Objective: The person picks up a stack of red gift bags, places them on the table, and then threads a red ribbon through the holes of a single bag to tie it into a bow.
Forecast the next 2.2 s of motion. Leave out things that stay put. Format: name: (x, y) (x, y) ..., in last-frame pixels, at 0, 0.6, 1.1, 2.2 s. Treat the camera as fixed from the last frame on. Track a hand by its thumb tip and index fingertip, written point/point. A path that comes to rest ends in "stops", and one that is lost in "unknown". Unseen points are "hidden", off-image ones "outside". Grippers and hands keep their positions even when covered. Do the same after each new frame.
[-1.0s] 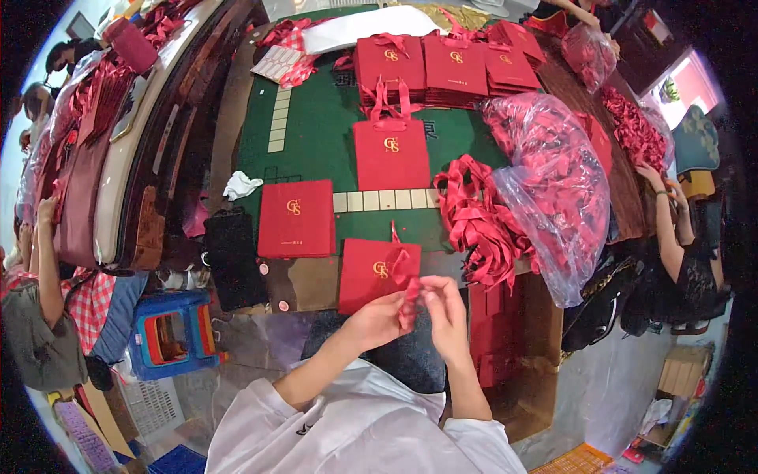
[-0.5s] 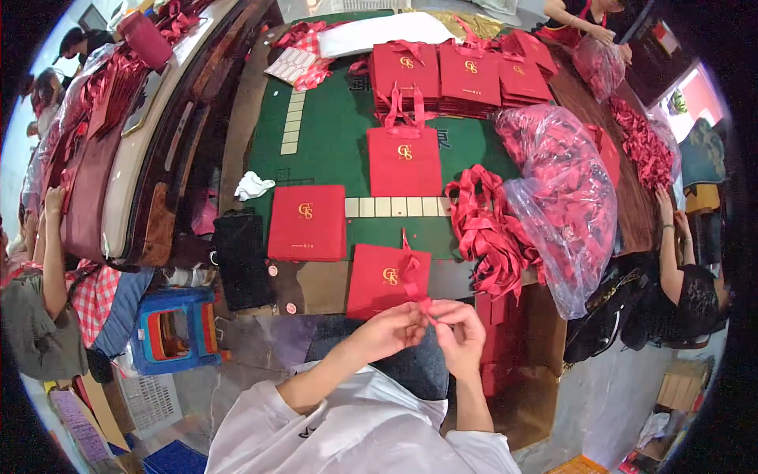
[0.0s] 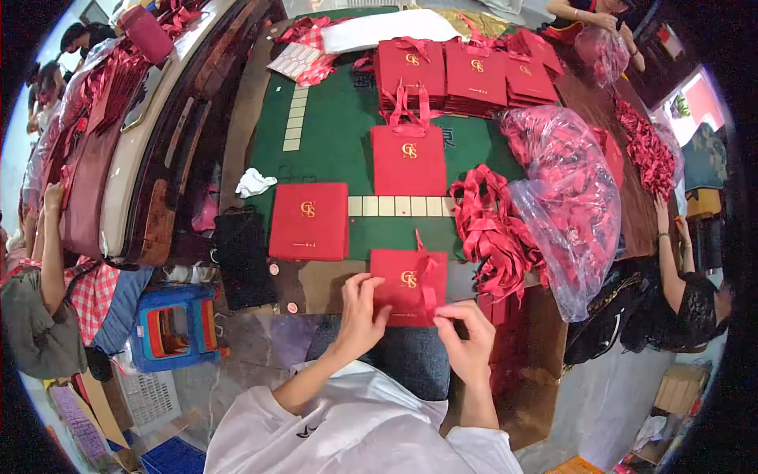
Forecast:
red gift bag with gold logo: (407, 288) (413, 290) (417, 298) (426, 298)
red satin ribbon: (428, 286) (429, 262) (424, 266) (434, 268)
left hand: (383, 305)/(377, 278) (391, 274)/(393, 251) (393, 273)/(396, 265) (403, 278)/(406, 274)
right hand: (438, 319)/(443, 312) (414, 280)/(416, 272) (415, 280)/(418, 275) (417, 287)/(422, 286)

